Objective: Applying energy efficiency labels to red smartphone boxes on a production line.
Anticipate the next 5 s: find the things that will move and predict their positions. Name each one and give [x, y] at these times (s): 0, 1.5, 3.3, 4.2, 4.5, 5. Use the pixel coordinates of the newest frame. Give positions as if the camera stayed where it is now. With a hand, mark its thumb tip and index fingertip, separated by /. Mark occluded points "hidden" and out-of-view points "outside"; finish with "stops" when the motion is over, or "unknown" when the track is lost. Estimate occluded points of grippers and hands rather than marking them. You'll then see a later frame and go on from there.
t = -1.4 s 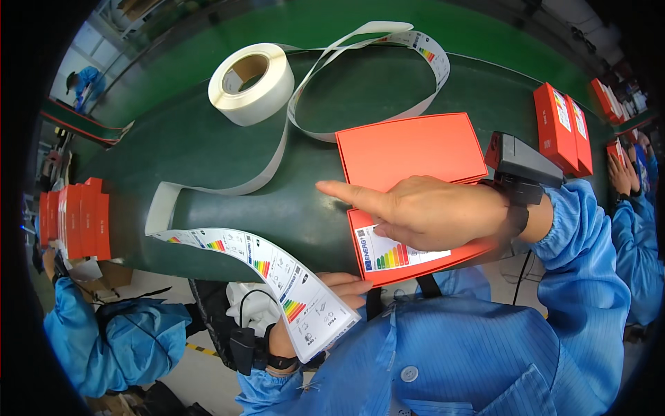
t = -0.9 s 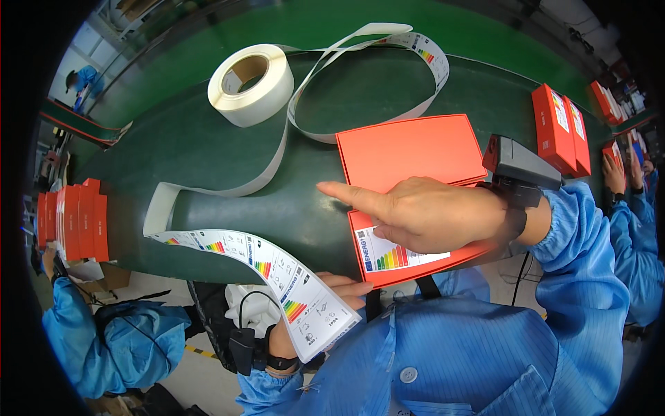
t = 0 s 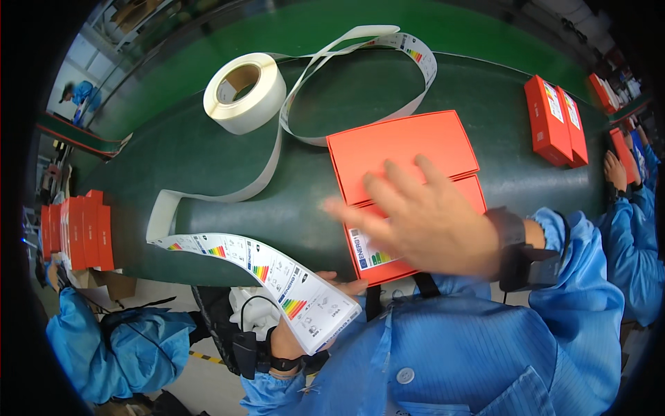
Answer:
long strip of energy labels: [286, 281] [204, 222] [257, 211] [262, 211] [266, 212] [270, 208]
energy label sticker: [376, 250] [376, 250] [376, 250] [376, 250] [376, 250] [391, 226]
energy label sticker: [317, 312] [462, 142] [377, 159] [377, 163] [354, 177] [375, 156]
left hand: [345, 306]/[352, 307] [221, 220]/[236, 201] [327, 228]/[342, 226] [328, 232]/[340, 226] [327, 231]/[340, 228] [324, 238]/[337, 221]
right hand: [385, 226]/[344, 202] [465, 101]/[431, 59] [360, 137]/[307, 121] [366, 146]/[309, 126] [359, 152]/[311, 129] [436, 198]/[424, 123]

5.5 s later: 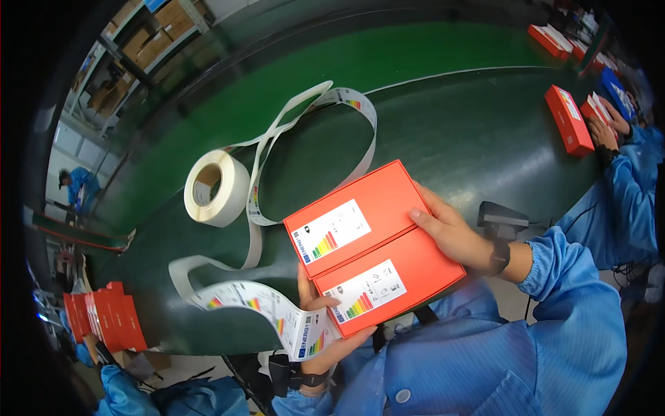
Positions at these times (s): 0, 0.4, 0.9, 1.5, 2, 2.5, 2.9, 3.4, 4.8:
red smartphone box: [389, 281] [401, 266] [521, 134] [526, 123] stops
red smartphone box: [355, 216] [390, 196] [559, 128] [554, 123] stops
long strip of energy labels: [272, 308] [285, 310] [300, 253] [305, 237] [379, 114] [378, 106] [380, 104] [379, 108] [366, 124]
energy label sticker: [365, 291] [378, 277] [522, 114] [527, 103] stops
energy label sticker: [330, 231] [351, 211] [546, 111] [550, 106] stops
left hand: [374, 327]/[337, 300] [369, 308]/[345, 285] [334, 264]/[343, 253] [332, 265]/[341, 255] [341, 246]/[350, 239] [337, 246]/[348, 238] [337, 248]/[349, 243] [334, 254]/[344, 247] [310, 227]/[322, 218]
right hand: [411, 210]/[403, 183] [437, 191]/[432, 167] [564, 149]/[572, 157] [532, 171]/[541, 155] [427, 207]/[424, 194] [382, 207]/[372, 194] [376, 209]/[372, 197] [379, 222]/[374, 201] [379, 206]/[370, 194]

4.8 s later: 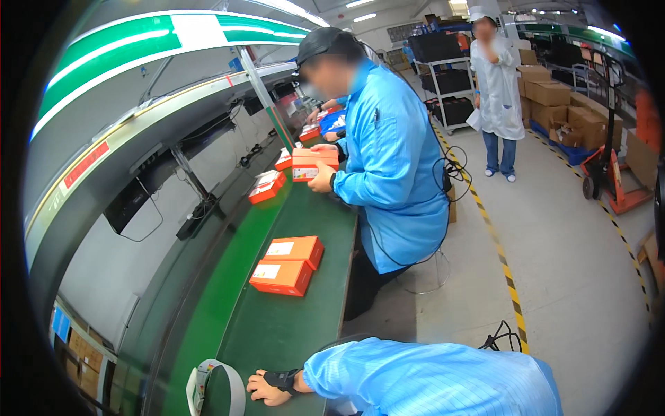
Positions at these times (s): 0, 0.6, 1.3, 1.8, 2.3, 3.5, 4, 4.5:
right hand: [267, 401]/[257, 400] [261, 401]/[257, 398] [265, 408]/[255, 403] [263, 408]/[256, 402] [271, 412]/[255, 403] [272, 408]/[257, 404] outside unknown

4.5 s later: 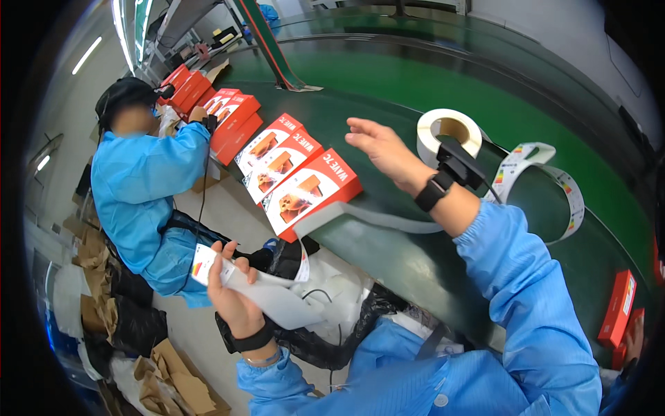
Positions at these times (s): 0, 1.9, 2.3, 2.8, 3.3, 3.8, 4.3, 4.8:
red smartphone box: [310, 192] [478, 292] [493, 284] [498, 287] stops
red smartphone box: [283, 165] [510, 243] [509, 234] [514, 237] stops
long strip of energy labels: [234, 276] [420, 204] [419, 221] [424, 217] [408, 266] [388, 224] [376, 240] [348, 254]
energy label sticker: hidden hidden [429, 234] [423, 220] [428, 296] [501, 275] [497, 286] [487, 287]
left hand: [216, 261]/[218, 243] [444, 233]/[444, 231] [459, 262]/[456, 244] [450, 245]/[454, 229] [436, 306]/[450, 269] [396, 222]/[412, 217] [425, 319]/[434, 317] [426, 315]/[429, 311]
right hand: [347, 134]/[348, 122] [520, 304]/[522, 302] [536, 294]/[549, 257] [569, 264]/[568, 239] [445, 284]/[436, 261] [527, 281]/[532, 258] [497, 272]/[485, 223] [488, 270]/[471, 225]

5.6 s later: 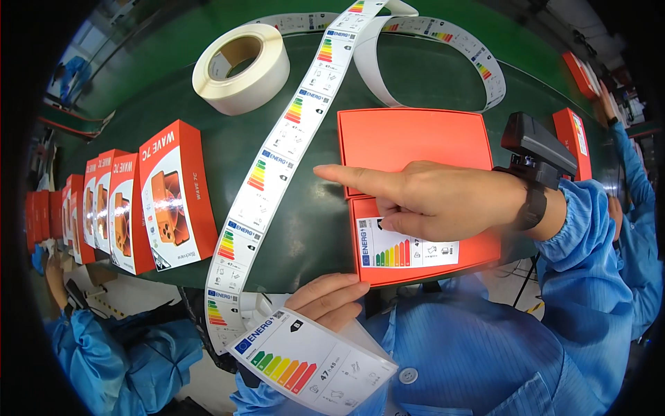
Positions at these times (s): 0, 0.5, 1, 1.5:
long strip of energy labels: [223, 307] [222, 302] [226, 300] [279, 296]
energy label sticker: [407, 243] [403, 246] [365, 243] [365, 243]
left hand: [351, 320]/[351, 309] [348, 320]/[345, 309] [342, 319]/[337, 307] [363, 326]/[370, 292]
right hand: [397, 217]/[334, 170] [394, 209]/[328, 176] [394, 268]/[363, 212] [412, 317]/[385, 246]

